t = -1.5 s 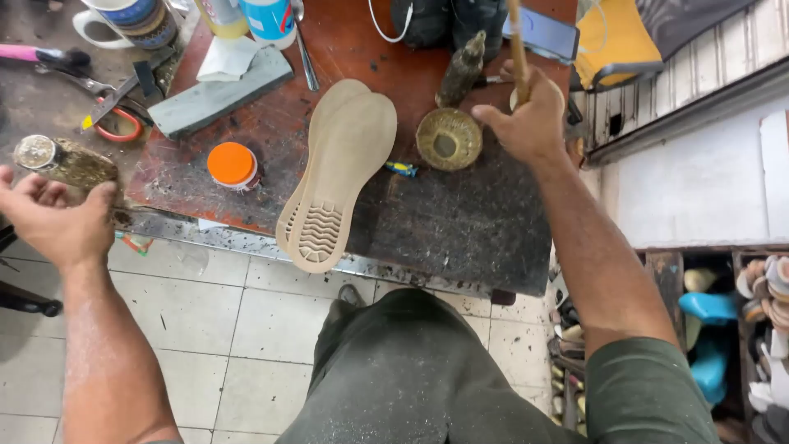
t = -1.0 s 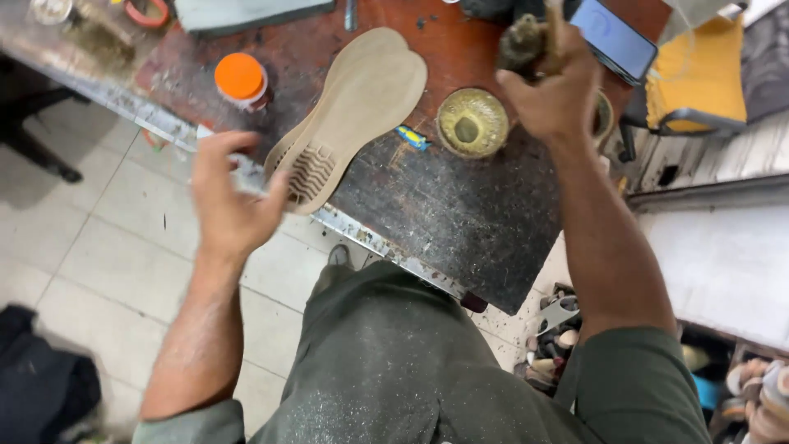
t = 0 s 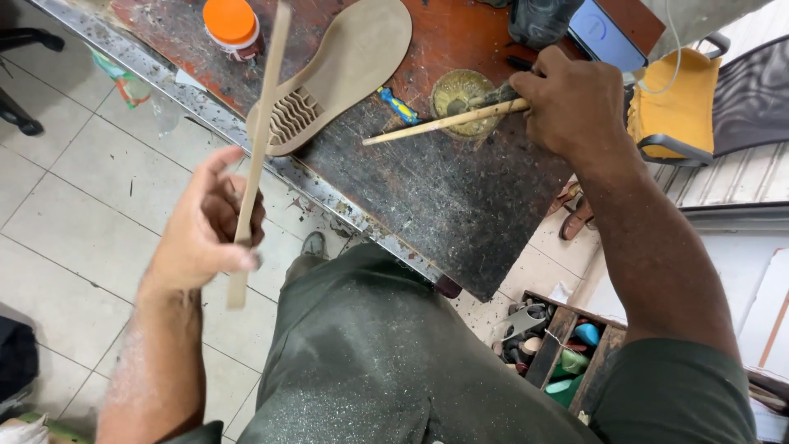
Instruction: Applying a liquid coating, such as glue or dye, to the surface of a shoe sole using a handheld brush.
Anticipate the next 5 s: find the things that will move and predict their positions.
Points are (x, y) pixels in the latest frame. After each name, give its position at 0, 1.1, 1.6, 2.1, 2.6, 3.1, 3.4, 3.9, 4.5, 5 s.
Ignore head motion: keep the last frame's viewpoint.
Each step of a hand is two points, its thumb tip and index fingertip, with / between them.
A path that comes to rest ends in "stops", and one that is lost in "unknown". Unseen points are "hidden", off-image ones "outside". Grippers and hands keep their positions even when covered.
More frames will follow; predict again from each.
tan rubber shoe sole: (258, 154) (257, 279) (277, 267) (310, 270) (353, 270) (387, 278) (389, 275) stops
long wooden-handled brush: (475, 116) (492, 79) (581, 58) (496, 17) (602, 66) (595, 50) (580, 54) (518, 192) (535, 171) (515, 202)
dark glue-crusted bottle: (510, 94) (533, 93) (543, 70) (459, 33) (465, 40) stops
left hand: (258, 260)/(243, 150) (227, 331)/(269, 248) (239, 305)/(304, 246) (269, 311)/(325, 240) (301, 290)/(314, 283) (345, 290)/(403, 259) (351, 278)/(406, 256) (361, 276)/(401, 259) (366, 274)/(390, 239) (369, 275)/(391, 241)
right hand: (518, 101)/(509, 73) (525, 131)/(545, 81) (523, 87)/(561, 72) (456, 40)/(468, 30) (544, 55)/(516, 78) (487, 101)/(486, 98) (488, 101)/(482, 88) (411, 215)/(418, 211) (423, 184)/(434, 177) (405, 224)/(410, 220)

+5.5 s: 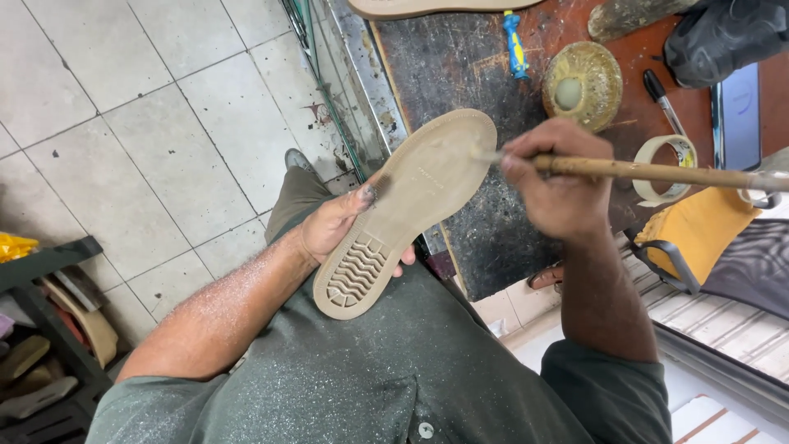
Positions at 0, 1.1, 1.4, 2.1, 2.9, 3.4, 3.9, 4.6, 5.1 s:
tan rubber shoe sole: (403, 207) (402, 207) (406, 207) (420, 198) (421, 191) (415, 197) stops
long wooden-handled brush: (641, 171) (628, 174) (688, 139) (708, 109) (550, 281) (618, 208) (658, 151) (607, 115) (568, 135)
left hand: (373, 204)/(411, 184) (366, 192)/(418, 203) (369, 192)/(417, 168) (336, 211)/(407, 177) (349, 199)/(392, 182) (348, 203)/(400, 174) (347, 206)/(403, 171) (350, 209)/(407, 174) (356, 206)/(404, 175)
right hand: (504, 155)/(514, 160) (499, 137)/(507, 143) (568, 114)/(582, 122) (646, 89)/(674, 91) (440, 263)/(424, 257) (511, 150)/(522, 155) (552, 131)/(559, 141) (503, 115)/(516, 118) (461, 174)/(470, 161)

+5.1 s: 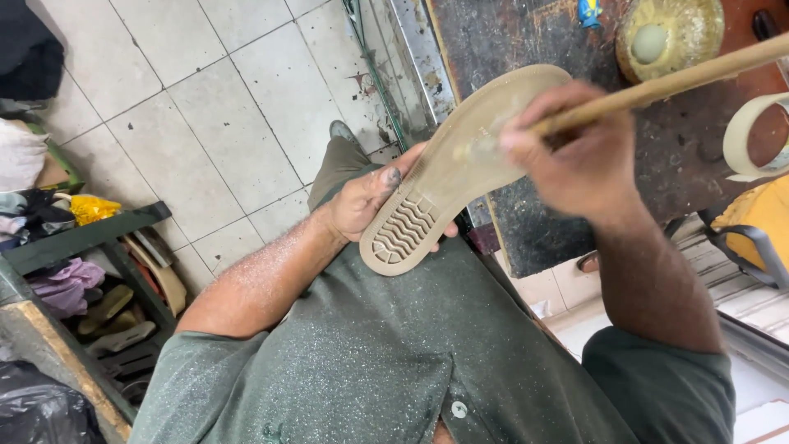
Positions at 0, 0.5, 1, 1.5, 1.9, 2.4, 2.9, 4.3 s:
long wooden-handled brush: (641, 94) (615, 281) (735, 152) outside outside (738, 129) (567, 255) (568, 245)
left hand: (394, 174)/(446, 142) (394, 173)/(445, 148) (397, 175)/(452, 143) (360, 197)/(442, 169) (353, 195)/(441, 146) (357, 196)/(435, 150) (375, 190)/(439, 148) (371, 167)/(445, 149)
right hand: (510, 140)/(521, 125) (497, 153)/(515, 146) (600, 96)/(613, 104) (780, 19)/outside (745, 16)/(773, 6) (777, 109)/(730, 112) (430, 229)/(451, 218) (436, 211)/(451, 208)

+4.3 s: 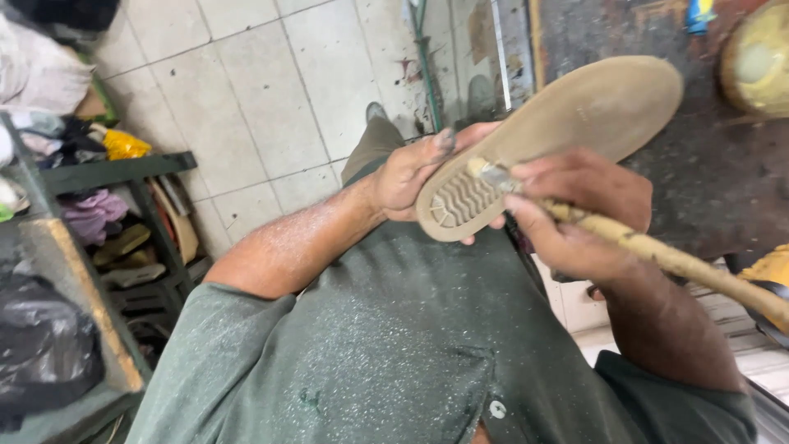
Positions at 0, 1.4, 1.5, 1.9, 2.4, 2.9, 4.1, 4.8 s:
tan rubber shoe sole: (542, 142) (548, 138) (546, 139) (543, 142) (555, 126) (537, 119) (420, 112) (509, 156)
long wooden-handled brush: (647, 248) (653, 225) (650, 267) (739, 166) outside outside outside outside
left hand: (445, 137)/(518, 134) (451, 141)/(516, 131) (452, 145)/(519, 131) (446, 147)/(509, 129) (451, 183)/(486, 128) (427, 221)/(451, 87) outside (477, 110)/(568, 133)
right hand: (504, 193)/(522, 192) (523, 183)/(535, 180) (502, 202)/(524, 202) (596, 116)/(613, 116) outside outside outside outside

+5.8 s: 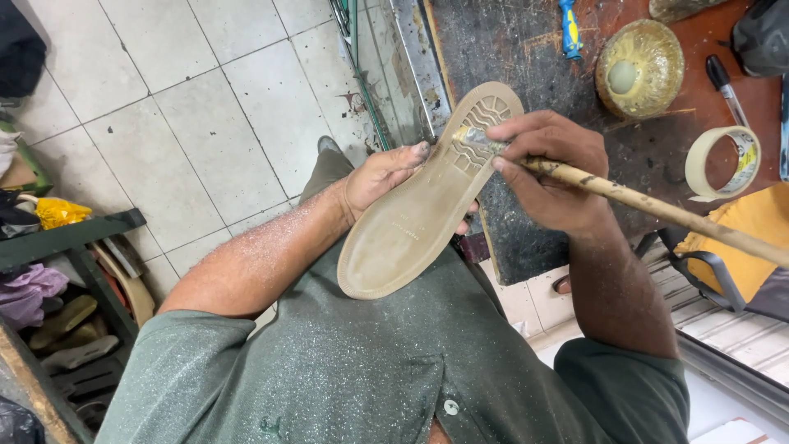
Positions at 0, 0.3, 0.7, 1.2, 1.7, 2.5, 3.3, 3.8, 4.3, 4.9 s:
long wooden-handled brush: (641, 203) (656, 180) (672, 180) (672, 140) (638, 177) (635, 208) (686, 111) (658, 128) (667, 181) (704, 194)
right hand: (492, 156)/(502, 161) (505, 127)/(520, 131) (528, 115)/(544, 122) (521, 99)/(537, 105) (487, 162)/(492, 163) (486, 170)/(489, 177) (532, 99)/(552, 108) (487, 159)/(491, 160) (503, 155)/(512, 157) (497, 155)/(504, 154)

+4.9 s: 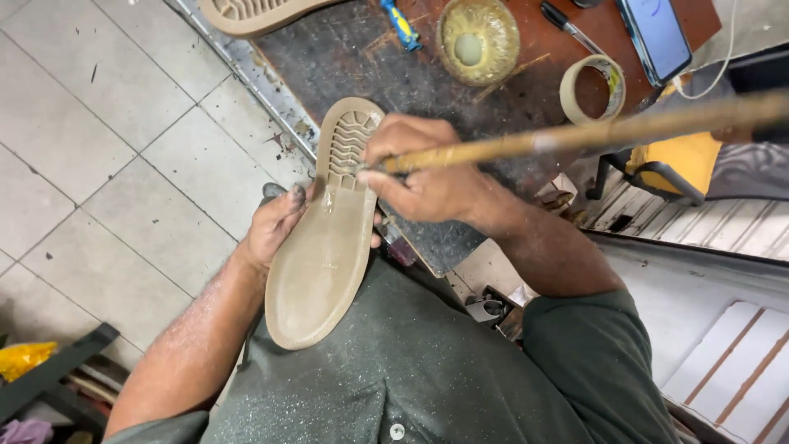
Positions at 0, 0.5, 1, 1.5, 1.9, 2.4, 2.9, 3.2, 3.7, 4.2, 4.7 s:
tan rubber shoe sole: (332, 227) (337, 225) (335, 228) (329, 220) (338, 196) (328, 195) (348, 188) (345, 191) (339, 190) (317, 201) (328, 196)
long wooden-handled brush: (555, 141) (593, 173) (641, 87) (628, 38) outside (582, 80) (494, 230) (497, 212) (471, 292) (491, 221) (494, 147)
left hand: (312, 192)/(362, 189) (310, 187)/(366, 180) (281, 218)/(358, 182) (247, 263)/(350, 185) (273, 218)/(361, 173) (254, 219)/(347, 174) (294, 200)/(339, 200) (297, 199)/(338, 205) (301, 192)/(341, 204) (287, 202)/(343, 197) (287, 205)/(347, 182)
right hand: (367, 168)/(371, 165) (437, 132)/(450, 128) (528, 57)/(542, 54) (502, 43)/(505, 36) (506, 11)/(517, 16) (538, 73)/(559, 64) (374, 211)/(391, 208) (369, 194)/(382, 193) (337, 265)/(341, 268) (361, 207)/(366, 212) (362, 134)/(376, 142)

